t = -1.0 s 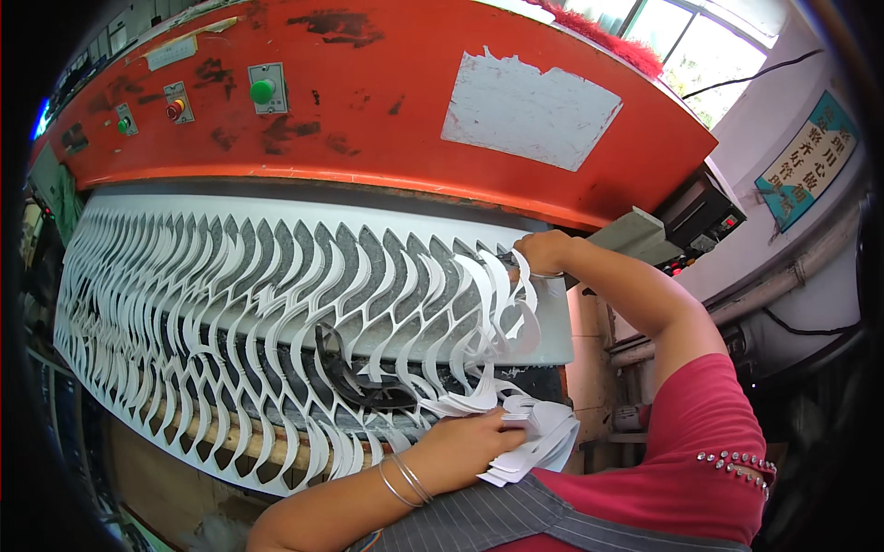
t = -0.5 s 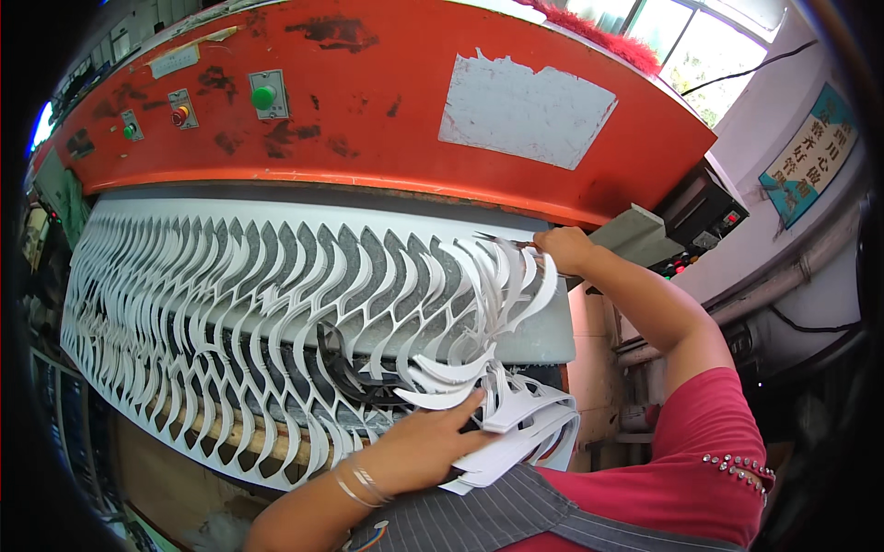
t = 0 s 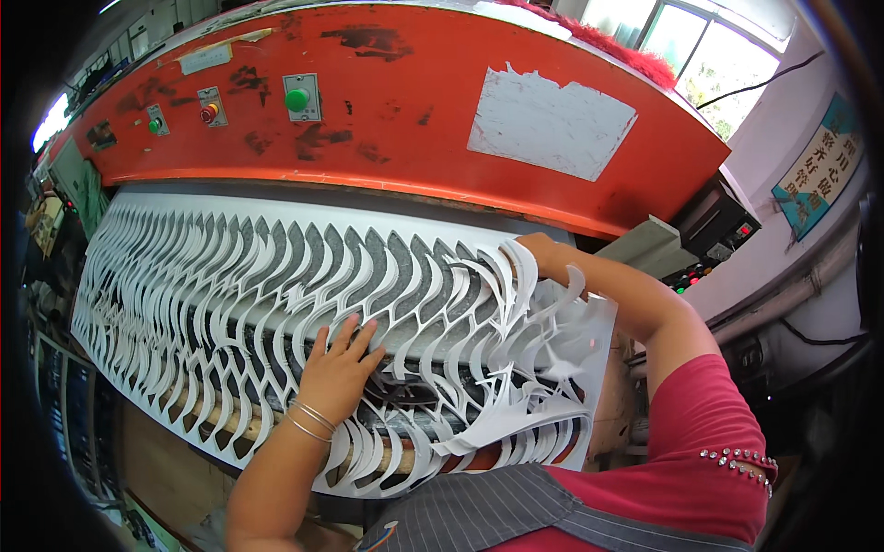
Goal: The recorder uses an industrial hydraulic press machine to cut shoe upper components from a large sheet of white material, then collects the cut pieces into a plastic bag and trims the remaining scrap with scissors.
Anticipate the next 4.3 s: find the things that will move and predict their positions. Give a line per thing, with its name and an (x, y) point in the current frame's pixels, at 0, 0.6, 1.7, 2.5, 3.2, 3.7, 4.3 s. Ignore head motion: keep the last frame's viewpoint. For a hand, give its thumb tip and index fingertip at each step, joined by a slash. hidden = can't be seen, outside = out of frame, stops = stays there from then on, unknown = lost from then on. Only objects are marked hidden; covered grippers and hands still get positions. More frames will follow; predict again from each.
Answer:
white die-cut scrap sheet: (318, 331) (314, 320) (370, 327) (261, 404) (129, 349) (139, 394) (226, 310)
metal scissors: (507, 252) (468, 258) (628, 347) (257, 408) hidden (177, 244) (466, 290)
curved black metal cutting die: (392, 391) (384, 377) (521, 239) stops
left hand: (360, 374)/(379, 349) (349, 373)/(364, 362) (497, 260)/(501, 240) (289, 493)/(281, 481) outside/(213, 547) (171, 537)/(169, 527) (390, 241)/(377, 215)
right hand: (500, 288)/(514, 270) (495, 283)/(508, 264) (605, 370)/(622, 348) (614, 459)/(630, 407) (45, 363)/(46, 342) (169, 314)/(226, 278) (474, 272)/(454, 323)

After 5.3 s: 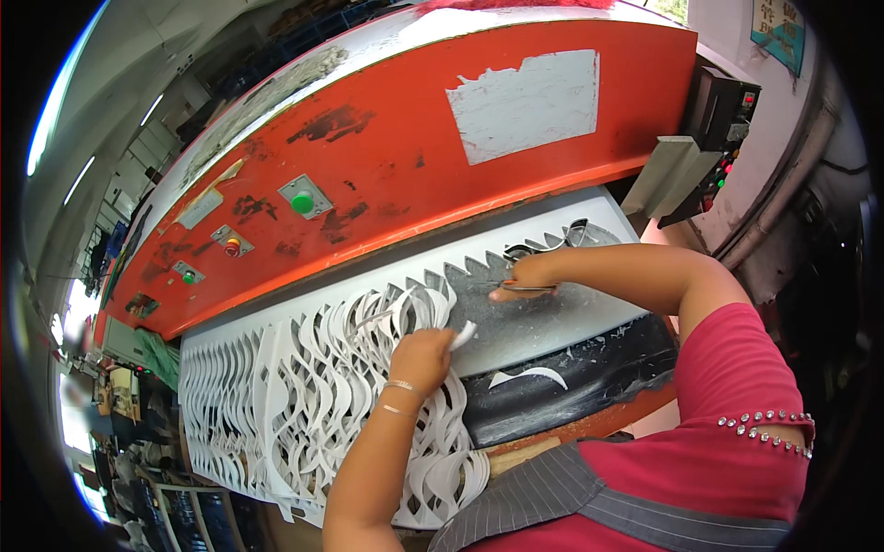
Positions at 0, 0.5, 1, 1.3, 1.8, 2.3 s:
white die-cut scrap sheet: (331, 400) (309, 422) (299, 422) (293, 434) (290, 445) (283, 440)
metal scissors: (504, 286) (492, 296) (437, 290) (452, 306) (411, 310) (376, 325)
left hand: (444, 350)/(450, 340) (359, 453)/(365, 443) (373, 466)/(379, 456) (325, 503)/(322, 502) (309, 526)/(312, 529) (309, 506)/(312, 508)
right hand: (487, 295)/(529, 297) (458, 310)/(509, 301) (403, 310)/(451, 300) (431, 319)/(483, 308) (409, 345)/(438, 309) (376, 348)/(404, 317)

